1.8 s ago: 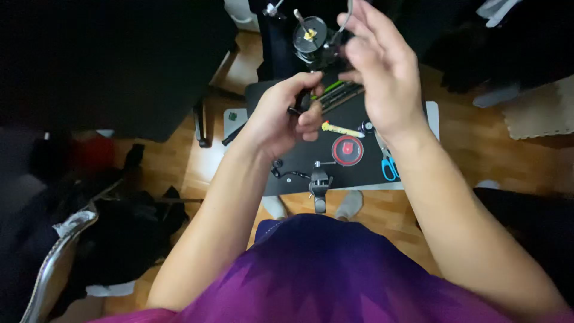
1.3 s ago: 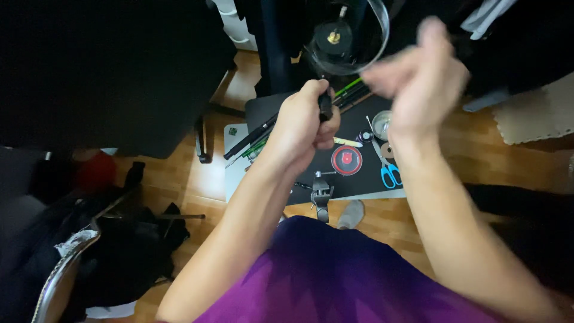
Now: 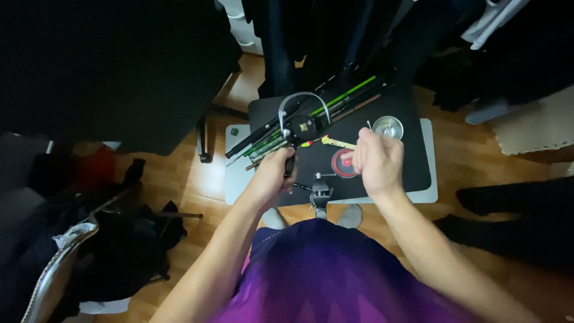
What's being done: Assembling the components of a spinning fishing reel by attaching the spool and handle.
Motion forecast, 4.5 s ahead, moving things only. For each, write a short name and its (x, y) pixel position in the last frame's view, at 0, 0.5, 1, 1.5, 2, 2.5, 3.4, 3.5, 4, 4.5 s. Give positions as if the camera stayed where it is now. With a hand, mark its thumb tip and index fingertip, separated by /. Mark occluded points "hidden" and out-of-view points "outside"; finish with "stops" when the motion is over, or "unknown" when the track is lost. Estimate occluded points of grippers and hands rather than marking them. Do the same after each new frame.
black and purple spinning reel body: (300, 131) (290, 137) (303, 144) (304, 143) (301, 130) (303, 128) (215, 149) (208, 144) (202, 146) (206, 143)
left hand: (287, 149)/(294, 162) (279, 155)/(285, 166) (288, 157)/(298, 167) (288, 153)/(292, 168) (291, 141)/(302, 149) (287, 144)/(304, 155) (222, 161)/(226, 168) (212, 157)/(218, 165) (202, 158)/(206, 165) (207, 157)/(208, 164)
right hand: (364, 135)/(360, 162) (388, 112)/(376, 146) (298, 170)/(310, 103) (323, 120)/(316, 123) (298, 157)/(295, 137) (321, 134)/(326, 108) (288, 170)/(289, 170) (276, 194)/(278, 190) (271, 219)/(282, 199) (275, 214)/(282, 197)

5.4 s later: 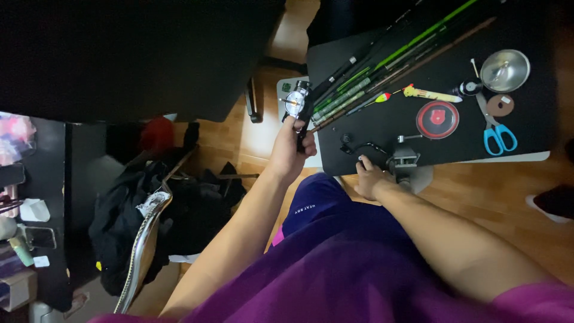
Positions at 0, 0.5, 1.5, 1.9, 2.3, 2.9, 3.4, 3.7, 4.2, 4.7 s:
black and purple spinning reel body: (297, 105) (303, 107) (323, 107) (343, 106) (391, 128) (430, 140) (429, 134) (447, 103) (456, 97) (465, 103)
small silver toothed washer: (361, 158) (359, 161) (364, 153) (389, 139) (446, 109) (460, 139) (460, 136) (485, 101) (492, 89) (499, 96)
left hand: (299, 120)/(300, 131) (306, 123)/(307, 135) (322, 123)/(323, 136) (339, 121)/(342, 131) (386, 139)/(385, 138) (432, 156)/(432, 154) (429, 149)/(419, 145) (450, 132)/(440, 114) (455, 120)/(455, 122) (475, 135)/(459, 113)
right hand: (355, 185)/(359, 162) (358, 181)/(359, 164) (361, 163)/(362, 161) (361, 157)/(364, 150) (456, 107)/(458, 99) (476, 147)/(468, 137) (476, 145)/(463, 137) (511, 117)/(503, 104) (515, 113)/(513, 83) (520, 120)/(523, 88)

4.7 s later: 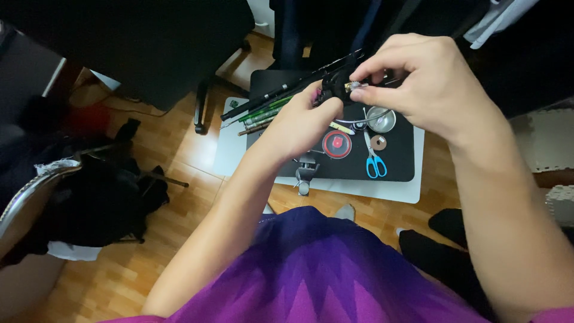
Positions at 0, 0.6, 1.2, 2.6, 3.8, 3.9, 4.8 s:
black and purple spinning reel body: (337, 88) (336, 71) (332, 80) (329, 80) (332, 86) (333, 84) (327, 99)
small silver toothed washer: (355, 85) (360, 74) (349, 80) (380, 71) (353, 82) (355, 81) (344, 96)
left hand: (339, 107)/(337, 101) (344, 95)/(309, 51) (339, 97)/(304, 63) (328, 93)/(308, 70) (337, 97)/(320, 75) (338, 98)/(320, 75) (333, 108)/(319, 94)
right hand: (359, 92)/(360, 70) (359, 87)/(366, 67) (351, 87)/(355, 71) (386, 72)/(382, 59) (362, 90)/(368, 63) (360, 92)/(367, 67) (345, 96)/(351, 85)

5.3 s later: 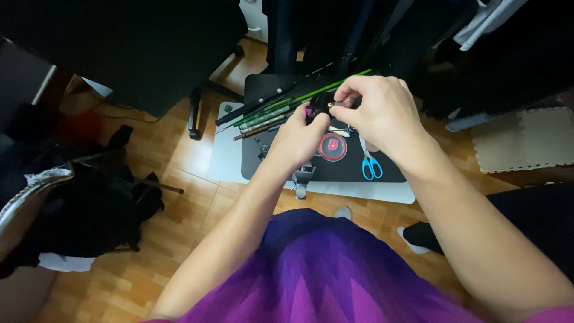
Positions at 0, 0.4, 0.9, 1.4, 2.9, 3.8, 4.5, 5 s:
black and purple spinning reel body: (319, 106) (305, 101) (279, 114) (294, 111) (319, 64) (327, 66) (345, 66) (348, 69)
small silver toothed washer: (333, 104) (305, 96) (280, 109) (294, 108) (337, 73) hidden hidden hidden
left hand: (324, 115)/(315, 107) (295, 110)/(298, 121) (271, 124)/(274, 134) (284, 123)/(285, 130) (334, 93)/(289, 49) (308, 71)/(313, 72) (342, 76)/(331, 42) (336, 78)/(333, 56)
right hand: (335, 109)/(342, 98) (390, 66)/(390, 60) (390, 105)/(391, 92) (347, 149)/(357, 123) (335, 83)/(341, 65) (353, 67)/(355, 60) (378, 62)/(370, 61) (380, 64)/(370, 63)

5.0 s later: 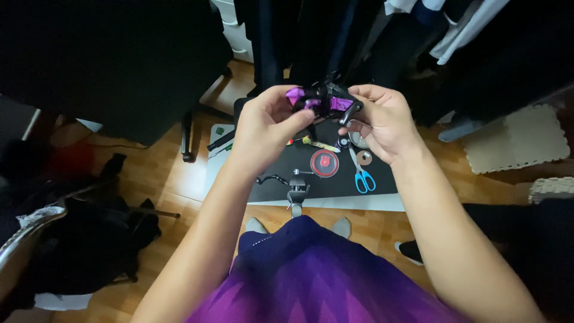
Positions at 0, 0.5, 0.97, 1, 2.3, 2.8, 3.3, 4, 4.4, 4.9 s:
black and purple spinning reel body: (323, 101) (320, 102) (312, 111) (311, 111) (316, 110) (312, 116) (304, 123) (308, 125) (307, 134) (310, 132)
left hand: (310, 113)/(306, 91) (301, 102)/(300, 99) (283, 99)/(280, 128) (282, 100)/(280, 129) (298, 125)/(290, 95) (298, 126)/(296, 102) (294, 114)/(302, 115) (304, 141)/(302, 107) (304, 147)/(307, 121) (306, 147)/(306, 111)
right hand: (355, 93)/(345, 92) (350, 95)/(342, 95) (335, 103)/(327, 104) (333, 104)/(326, 105) (346, 104)/(335, 111) (341, 105)/(334, 109) (334, 107)/(328, 110) (331, 114)/(325, 119) (319, 132)/(323, 117) (326, 134)/(329, 119)

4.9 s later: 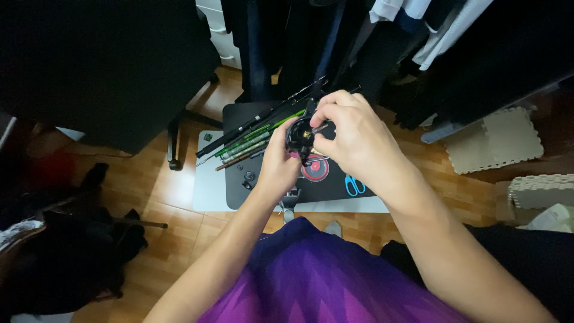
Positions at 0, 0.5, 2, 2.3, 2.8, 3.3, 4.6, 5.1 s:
black and purple spinning reel body: (301, 137) (303, 139) (244, 138) (253, 138) (255, 132) (258, 134) (242, 137) (246, 138)
small silver toothed washer: (315, 131) (315, 131) (237, 126) (245, 125) (248, 122) (252, 125) (238, 126) (241, 127)
black and purple reel spool: (329, 145) (329, 145) (329, 145) (329, 145) (329, 145) (318, 139) (307, 133) (307, 122)
left hand: (298, 153)/(297, 117) (305, 152)/(306, 120) (265, 148)/(268, 139) (274, 145)/(277, 137) (275, 140)/(277, 131) (278, 140)/(279, 132) (262, 145)/(258, 132) (265, 148)/(265, 138)
right hand: (317, 139)/(320, 124) (318, 135)/(318, 121) (345, 169)/(352, 150) (338, 177)/(345, 151) (324, 186)/(323, 160) (323, 178)/(324, 154) (323, 156)/(323, 143) (324, 144)/(327, 130)

